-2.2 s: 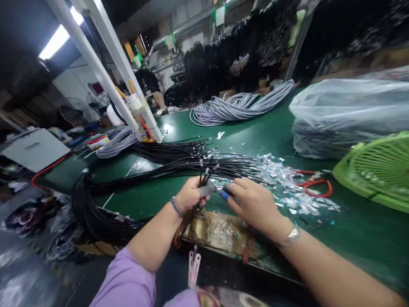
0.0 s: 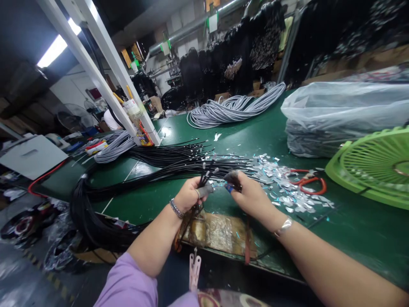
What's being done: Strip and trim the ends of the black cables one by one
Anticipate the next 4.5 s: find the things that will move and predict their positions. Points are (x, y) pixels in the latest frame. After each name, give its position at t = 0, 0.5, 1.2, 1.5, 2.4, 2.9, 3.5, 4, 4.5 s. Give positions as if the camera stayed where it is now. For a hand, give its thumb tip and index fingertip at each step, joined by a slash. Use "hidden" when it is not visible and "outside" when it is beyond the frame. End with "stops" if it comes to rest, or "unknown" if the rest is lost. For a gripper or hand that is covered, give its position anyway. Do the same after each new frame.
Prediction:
small snips with brown strap: (234, 185) (232, 185) (233, 184) (233, 185) (235, 186) (229, 189) (226, 188) (223, 190) (222, 189)
left hand: (218, 188)/(209, 191) (221, 190)/(212, 191) (221, 191)/(212, 192) (222, 195)/(213, 193) (221, 195)/(215, 192) (223, 198)/(215, 195) (222, 195)/(215, 193) (215, 181)/(206, 188) (218, 187)/(209, 187)
right hand: (227, 186)/(224, 180) (218, 186)/(217, 189) (216, 187)/(218, 190) (216, 189)/(219, 190) (218, 188)/(217, 190) (215, 191)/(219, 190) (215, 188)/(214, 186) (217, 192)/(214, 193) (214, 192)/(210, 196)

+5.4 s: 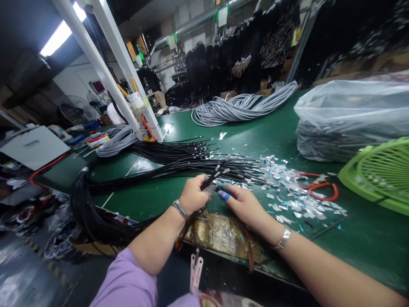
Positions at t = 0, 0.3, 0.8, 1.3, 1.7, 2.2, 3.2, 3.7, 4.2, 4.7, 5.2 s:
small snips with brown strap: (225, 189) (226, 189) (225, 189) (226, 190) (226, 191) (226, 191) (225, 191) (227, 188) (227, 192) (233, 192) (234, 184)
left hand: (213, 190)/(212, 188) (212, 191)/(212, 188) (222, 186)/(212, 187) (221, 182)/(209, 185) (213, 189)/(212, 187) (212, 189)/(209, 191) (210, 193)/(208, 192) (219, 180)/(210, 185) (225, 193)/(216, 191) (222, 190)/(214, 190) (223, 195)/(217, 194)
right hand: (218, 192)/(212, 194) (218, 192)/(212, 195) (219, 191)/(216, 199) (220, 192)/(215, 196) (218, 192)/(216, 196) (218, 193)/(216, 197) (220, 193)/(218, 198) (220, 186)/(222, 193) (213, 193)/(222, 197) (217, 192)/(220, 184) (222, 183)/(222, 189)

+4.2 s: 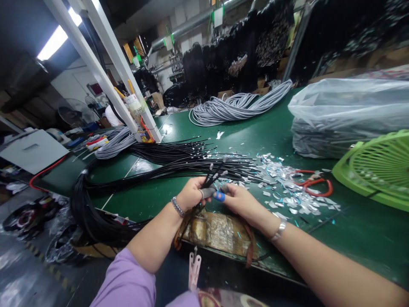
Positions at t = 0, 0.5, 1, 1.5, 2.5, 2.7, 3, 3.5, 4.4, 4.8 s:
small snips with brown strap: (224, 191) (230, 191) (231, 183) (228, 183) (232, 189) (232, 183) (230, 185) (233, 182) (231, 187) (235, 183)
left hand: (222, 191)/(214, 191) (219, 189)/(211, 189) (220, 194)/(214, 193) (221, 194)/(214, 193) (222, 200)/(216, 197) (223, 193)/(214, 193) stops
right hand: (210, 192)/(220, 196) (214, 192)/(217, 183) (219, 182)/(219, 188) (217, 184)/(217, 188) (222, 192)/(223, 197) (217, 189)/(226, 192) (218, 189)/(225, 192) (220, 182)/(224, 190) (220, 194)/(226, 195) (216, 184)/(220, 194)

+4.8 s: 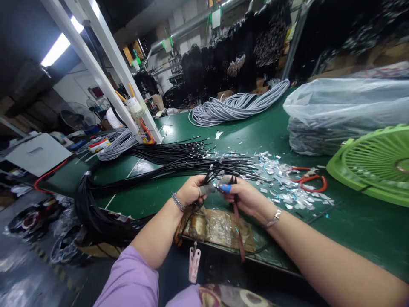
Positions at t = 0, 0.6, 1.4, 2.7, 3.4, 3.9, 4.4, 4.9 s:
small snips with brown strap: (233, 181) (229, 186) (253, 169) (229, 181) (230, 179) (221, 186) stops
left hand: (219, 189)/(213, 189) (223, 193)/(214, 191) (216, 184)/(207, 188) (221, 188)/(213, 188) (217, 182)/(209, 185) (219, 185)/(212, 186) (219, 188)/(213, 188) (215, 181)/(208, 182)
right hand: (215, 182)/(219, 191) (216, 190)/(224, 193) (236, 168)/(243, 169) (215, 185)/(220, 187) (222, 180)/(220, 176) (223, 189)/(217, 187) (220, 190)/(217, 193) (222, 190)/(217, 194)

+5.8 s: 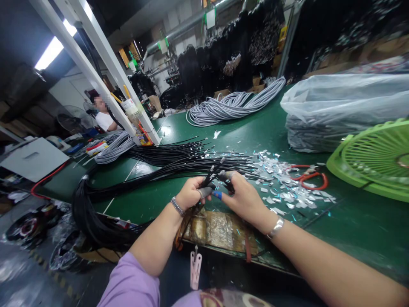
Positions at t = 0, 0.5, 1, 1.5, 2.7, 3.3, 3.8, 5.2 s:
left hand: (218, 191)/(212, 190) (220, 194)/(214, 190) (221, 197)/(216, 194) (219, 195)/(215, 191) (217, 182)/(208, 185) (219, 187)/(211, 187) (216, 185)/(210, 186) (222, 200)/(216, 194)
right hand: (218, 189)/(217, 180) (216, 184)/(222, 191) (215, 189)/(223, 193) (217, 187)/(219, 188) (220, 191)/(219, 194) (219, 191)/(219, 195) (216, 183)/(215, 188) (220, 193)/(223, 197)

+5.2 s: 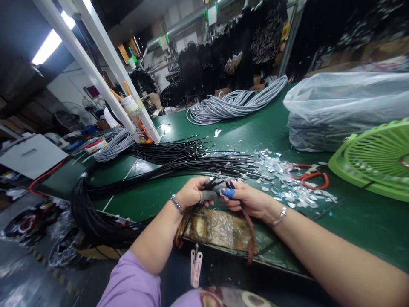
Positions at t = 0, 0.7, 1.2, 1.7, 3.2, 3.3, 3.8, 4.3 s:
bunch of black cables: (210, 184) (206, 181) (210, 184) (212, 184) (204, 178) (202, 178) (205, 181) (207, 182)
small snips with brown strap: (229, 185) (227, 185) (228, 186) (227, 186) (227, 173) (226, 180) (224, 186) (223, 186)
left hand: (224, 199)/(217, 193) (220, 187)/(217, 188) (221, 193)/(214, 195) (222, 191)/(212, 190) (219, 187)/(212, 188) (217, 185)/(210, 186) (210, 186)/(208, 188) (208, 188)/(208, 187)
right hand: (221, 192)/(224, 195) (227, 188)/(225, 190) (217, 194)/(221, 195) (218, 191)/(225, 192) (226, 176)/(222, 186) (223, 182)/(217, 185) (219, 188)/(216, 194) (218, 188)/(217, 194)

